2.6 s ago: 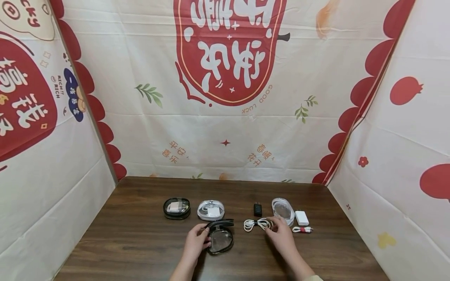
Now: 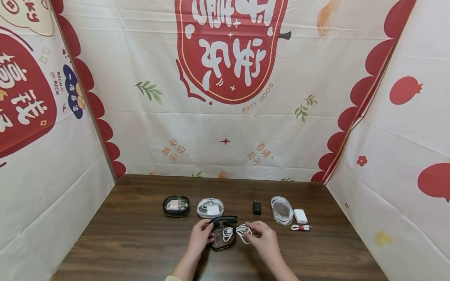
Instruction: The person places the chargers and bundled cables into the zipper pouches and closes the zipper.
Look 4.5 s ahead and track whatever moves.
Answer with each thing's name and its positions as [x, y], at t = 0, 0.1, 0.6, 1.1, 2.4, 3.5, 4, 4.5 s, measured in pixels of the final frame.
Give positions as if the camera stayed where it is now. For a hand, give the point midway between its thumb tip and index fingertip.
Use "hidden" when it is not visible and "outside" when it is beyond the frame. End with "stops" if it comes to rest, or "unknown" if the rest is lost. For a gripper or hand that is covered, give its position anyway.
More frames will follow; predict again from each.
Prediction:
bundled white cable with black tie: [236, 233] [233, 233] [228, 235] [227, 236] [225, 236] stops
right hand: [252, 229] [248, 229] [243, 230] [243, 231] [242, 236] [238, 239] [239, 242] [240, 243]

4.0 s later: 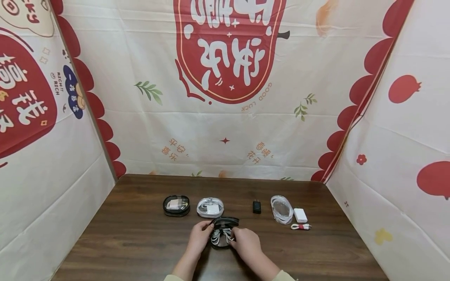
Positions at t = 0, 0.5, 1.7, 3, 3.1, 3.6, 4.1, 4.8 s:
black wall charger: [257, 207] [257, 207] [257, 207] [256, 206] [255, 207] [256, 211] [252, 218] [240, 233]
right hand: [238, 240] [240, 242] [241, 234] [260, 211] [261, 213] [264, 213] [262, 220] [248, 234]

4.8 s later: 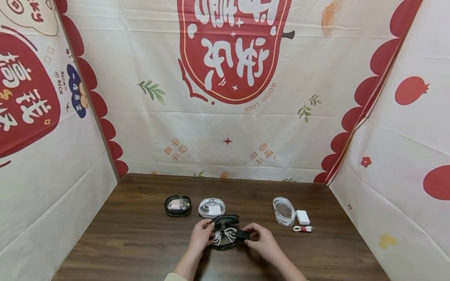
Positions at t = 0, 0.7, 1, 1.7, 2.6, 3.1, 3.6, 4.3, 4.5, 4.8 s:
black wall charger: [242, 235] [231, 235] [232, 235] [232, 237] hidden hidden hidden hidden hidden hidden
left hand: [222, 223] [225, 224] [225, 223] [224, 228] [223, 227] [223, 231] [223, 232] [220, 235] stops
right hand: [250, 236] [238, 236] [239, 236] [249, 225] [233, 239] [235, 244] [234, 247] unknown

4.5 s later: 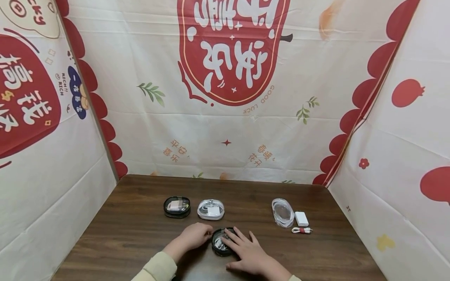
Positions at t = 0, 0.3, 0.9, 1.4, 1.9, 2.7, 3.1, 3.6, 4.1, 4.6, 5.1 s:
black oval zipper pouch with clear lid: [224, 241] [225, 241] [226, 241] [229, 240] [229, 239] [229, 239] [229, 240] [230, 239] [234, 239] stops
left hand: [218, 237] [218, 238] [217, 246] [220, 242] [222, 240] [222, 246] [223, 250] [221, 243] [226, 237] [226, 238] [226, 242]

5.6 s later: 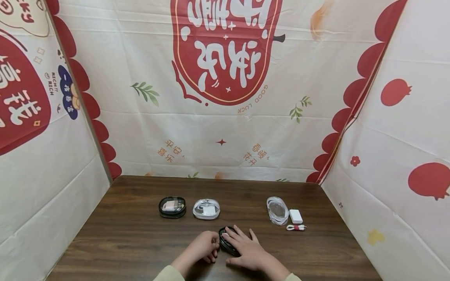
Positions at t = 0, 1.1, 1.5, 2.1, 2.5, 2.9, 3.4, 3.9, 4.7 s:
left hand: [225, 247] [224, 235] [223, 237] [223, 244] [224, 249] [223, 244] [226, 239] [225, 240] [225, 247]

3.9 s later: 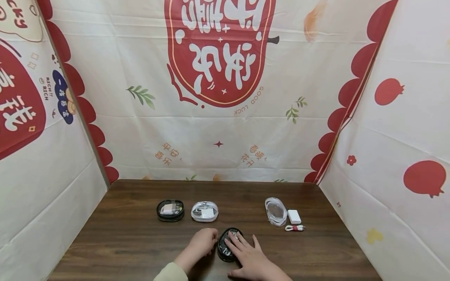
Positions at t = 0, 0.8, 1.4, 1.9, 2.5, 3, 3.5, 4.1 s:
left hand: [224, 242] [224, 249] [222, 251] [222, 245] [221, 244] [220, 246] [220, 255] [220, 252]

